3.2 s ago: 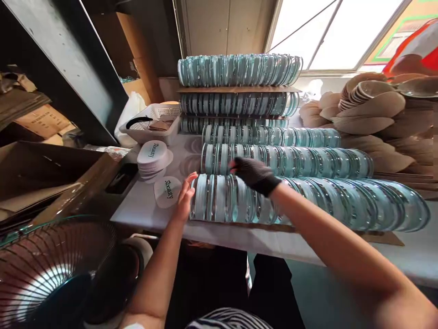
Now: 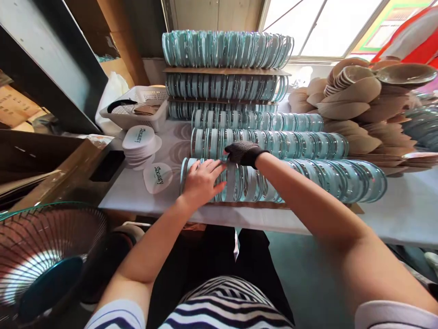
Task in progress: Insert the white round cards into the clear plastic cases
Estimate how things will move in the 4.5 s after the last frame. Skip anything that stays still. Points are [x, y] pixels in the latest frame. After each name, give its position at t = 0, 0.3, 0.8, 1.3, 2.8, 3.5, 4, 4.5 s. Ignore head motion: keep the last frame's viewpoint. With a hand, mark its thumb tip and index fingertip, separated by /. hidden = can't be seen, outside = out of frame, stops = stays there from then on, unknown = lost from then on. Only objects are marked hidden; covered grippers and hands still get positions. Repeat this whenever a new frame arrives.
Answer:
left hand: [224, 181]/[227, 166] [223, 181]/[227, 167] [223, 181]/[226, 166] [245, 182]/[246, 165] [267, 185]/[266, 166] [270, 182]/[270, 165] [285, 186]/[285, 167] [284, 186]/[282, 167]
right hand: [231, 159]/[225, 155] [227, 160]/[223, 159] [230, 212]/[225, 212] [246, 160]/[237, 158] [264, 161]/[258, 161] [278, 199]/[273, 197] [280, 159]/[277, 158] [284, 162]/[280, 162]

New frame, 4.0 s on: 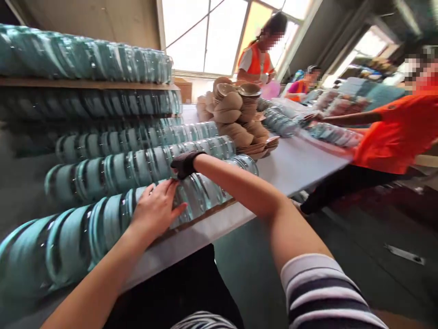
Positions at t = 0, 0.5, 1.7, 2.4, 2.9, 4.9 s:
left hand: [186, 200]/[182, 180] [185, 200]/[181, 180] [207, 196]/[199, 175] [205, 196]/[199, 175] [209, 193]/[203, 172] unknown

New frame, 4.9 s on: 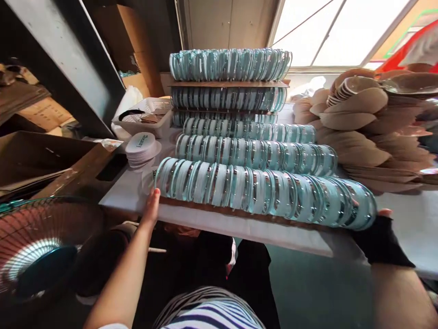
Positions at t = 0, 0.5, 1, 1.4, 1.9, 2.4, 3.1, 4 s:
right hand: [393, 206]/[333, 189] [362, 186]/[352, 179] [298, 173]/[300, 177] [302, 175]/[297, 174] [319, 180]/[309, 175] [322, 191]/[314, 191] [303, 235]/[297, 229] [346, 196]/[343, 196]

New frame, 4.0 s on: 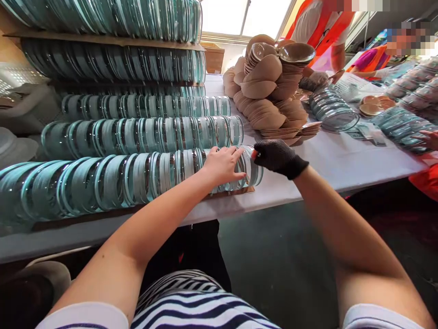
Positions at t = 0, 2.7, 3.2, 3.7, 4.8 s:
bunch of white round cards: [4, 142] outside outside outside [149, 200]
left hand: [246, 173]/[243, 149] [2, 142]/outside [0, 146]/outside outside [126, 223]/[137, 212]

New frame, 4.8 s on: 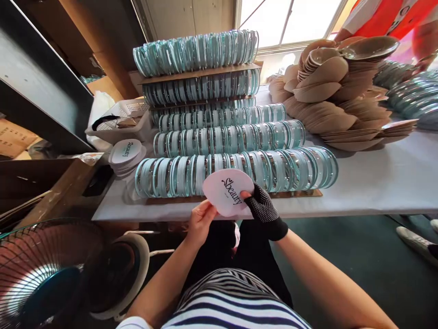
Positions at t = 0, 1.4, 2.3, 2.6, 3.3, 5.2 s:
bunch of white round cards: [228, 191] [242, 201] [244, 189] [279, 141] [325, 130] [302, 132]
white round card: hidden hidden hidden [402, 181] [329, 174] hidden
left hand: [215, 206]/[219, 200] [236, 209]/[235, 214] [244, 200]/[242, 196] [275, 164]/[263, 152] [322, 134]/[323, 130] [316, 146]/[314, 143]
right hand: [240, 189]/[239, 184] [258, 207]/[252, 205] [265, 209]/[263, 194] [404, 194]/[406, 197] [337, 182]/[341, 181] [345, 147]/[361, 132]

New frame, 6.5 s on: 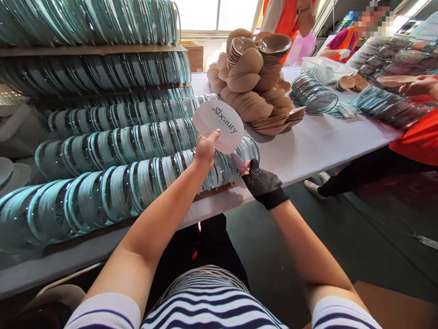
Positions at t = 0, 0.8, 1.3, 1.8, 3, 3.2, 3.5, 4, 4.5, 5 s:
bunch of white round cards: [218, 126] [221, 127] [213, 131] [197, 125] [196, 127] [198, 125] [185, 131] [178, 127] [174, 129] [173, 127]
white round card: hidden hidden [235, 124] [233, 187] hidden hidden hidden hidden hidden hidden
white round card: hidden hidden hidden hidden hidden hidden [200, 126] [208, 192] [198, 182] hidden
left hand: [220, 129]/[218, 121] [223, 132]/[225, 130] [217, 141]/[216, 138] [196, 129]/[193, 121] [198, 132]/[196, 125] [198, 133]/[198, 127] [194, 141]/[195, 139] [177, 131]/[174, 125] [172, 132]/[168, 124] [173, 132]/[171, 126]
right hand: [244, 170]/[247, 168] [239, 166]/[235, 170] [254, 143]/[259, 135] [246, 190]/[245, 184] [221, 175]/[213, 179] [235, 139]/[235, 132] [209, 144]/[215, 128] [212, 199]/[212, 184] [201, 179]/[203, 180] [198, 167]/[201, 170]

